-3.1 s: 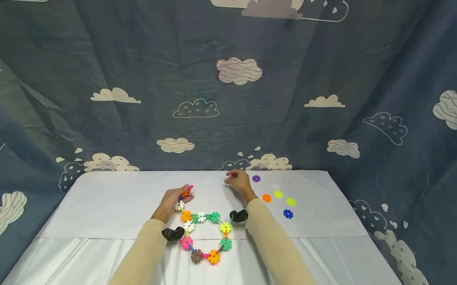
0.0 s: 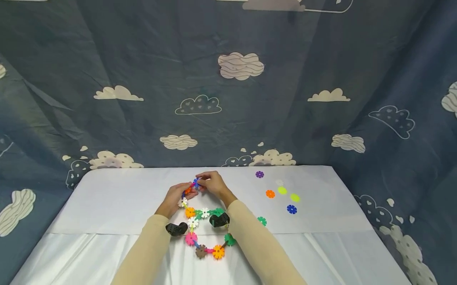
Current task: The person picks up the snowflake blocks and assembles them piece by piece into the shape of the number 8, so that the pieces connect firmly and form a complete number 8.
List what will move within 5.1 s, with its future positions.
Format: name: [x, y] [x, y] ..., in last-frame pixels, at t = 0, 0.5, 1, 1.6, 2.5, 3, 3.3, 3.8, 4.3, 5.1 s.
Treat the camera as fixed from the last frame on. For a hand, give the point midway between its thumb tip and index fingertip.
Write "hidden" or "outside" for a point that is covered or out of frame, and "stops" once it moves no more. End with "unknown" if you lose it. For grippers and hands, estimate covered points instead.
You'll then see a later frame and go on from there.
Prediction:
green snowflake block: [261, 221] [261, 221] [260, 218] [261, 217] [213, 181] [201, 181] [199, 180] [198, 182] [195, 180] [193, 181]
right hand: [205, 178] [238, 189] [263, 217] [264, 217] [222, 180] [210, 181] [209, 181] [206, 181] [204, 179] [208, 180]

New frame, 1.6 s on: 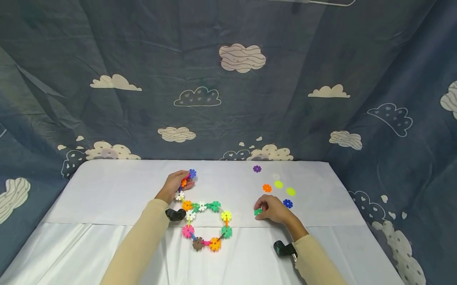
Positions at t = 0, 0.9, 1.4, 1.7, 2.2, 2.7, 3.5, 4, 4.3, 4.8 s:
pink snowflake block: [188, 178] [187, 180] [187, 180] [187, 180] [186, 181] [185, 180] [183, 183] [180, 183] [179, 183] [174, 187]
blue snowflake block: [192, 173] [191, 175] [191, 175] [190, 175] [191, 177] [188, 176] [187, 178] [185, 179] [184, 180] [178, 183]
green snowflake block: [258, 211] [211, 175] [199, 175] [197, 174] [196, 176] [193, 174] [191, 174] [191, 174] [189, 175] [185, 177]
right hand: [261, 212] [220, 174] [208, 175] [207, 175] [204, 175] [202, 173] [206, 174] [246, 176] [269, 183] [271, 188]

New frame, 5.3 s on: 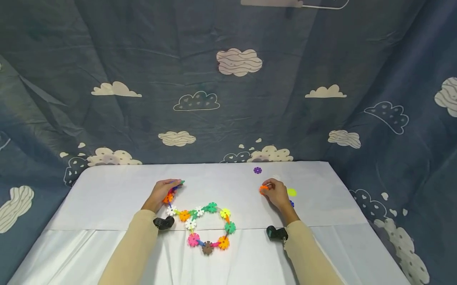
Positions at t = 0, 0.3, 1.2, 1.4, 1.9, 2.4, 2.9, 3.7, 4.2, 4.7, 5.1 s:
orange snowflake block: [264, 188] [237, 181] [190, 182] [190, 184] [188, 184] [187, 184] [188, 184] [188, 183] [187, 183] [185, 182] [183, 183]
neon yellow snowflake block: [279, 185] [279, 185] [279, 185] [279, 185] [279, 185] [279, 185] [279, 185] [279, 184] [248, 182] [210, 184] [196, 185]
right hand: [268, 186] [243, 178] [199, 179] [198, 179] [197, 180] [199, 179] [251, 175] [285, 183] [256, 182] [218, 184] [205, 186]

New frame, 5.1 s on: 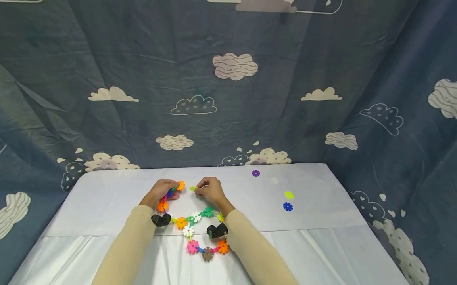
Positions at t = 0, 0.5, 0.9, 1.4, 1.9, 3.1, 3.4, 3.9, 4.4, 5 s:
pink snowflake block: [166, 199] [161, 205] [161, 206] [161, 207] stops
blue snowflake block: [170, 194] [164, 200] stops
green snowflake block: [175, 189] [169, 195] stops
orange snowflake block: [181, 186] [175, 191] [176, 192] [175, 192] [175, 192] [169, 189] [169, 191] stops
neon yellow snowflake block: [193, 188] [183, 192] [183, 193] [182, 192] [181, 192] [182, 189] [177, 191] stops
left hand: [187, 183] [181, 187] [181, 188] [180, 189] [180, 189] [172, 188] stops
right hand: [203, 189] [194, 194] [193, 193] [191, 194] [191, 193] [193, 189] [188, 190] stops

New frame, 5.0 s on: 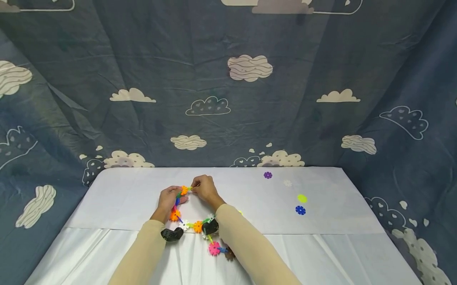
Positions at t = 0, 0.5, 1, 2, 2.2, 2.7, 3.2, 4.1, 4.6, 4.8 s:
blue snowflake block: [301, 210] [301, 210] [301, 210] [301, 207] [301, 207] [258, 195] [210, 191] [200, 192] stops
left hand: [188, 187] [189, 188] [189, 186] [198, 187] stops
right hand: [199, 188] [199, 188] [232, 183] [306, 207] [306, 207] [264, 194] [218, 188] [208, 188] stops

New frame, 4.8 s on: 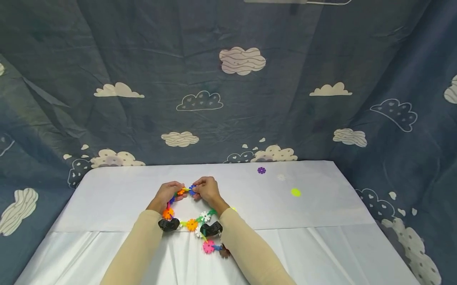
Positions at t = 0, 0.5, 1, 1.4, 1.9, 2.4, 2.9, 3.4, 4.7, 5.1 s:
neon yellow snowflake block: [296, 192] [296, 192] [296, 192] [296, 192] [299, 191] [299, 191] [298, 190] [288, 188] [195, 190] [195, 191]
right hand: [200, 186] [224, 175] [302, 183] [303, 191] [306, 190] [307, 190] [307, 190] [295, 187] [204, 192] [204, 193]

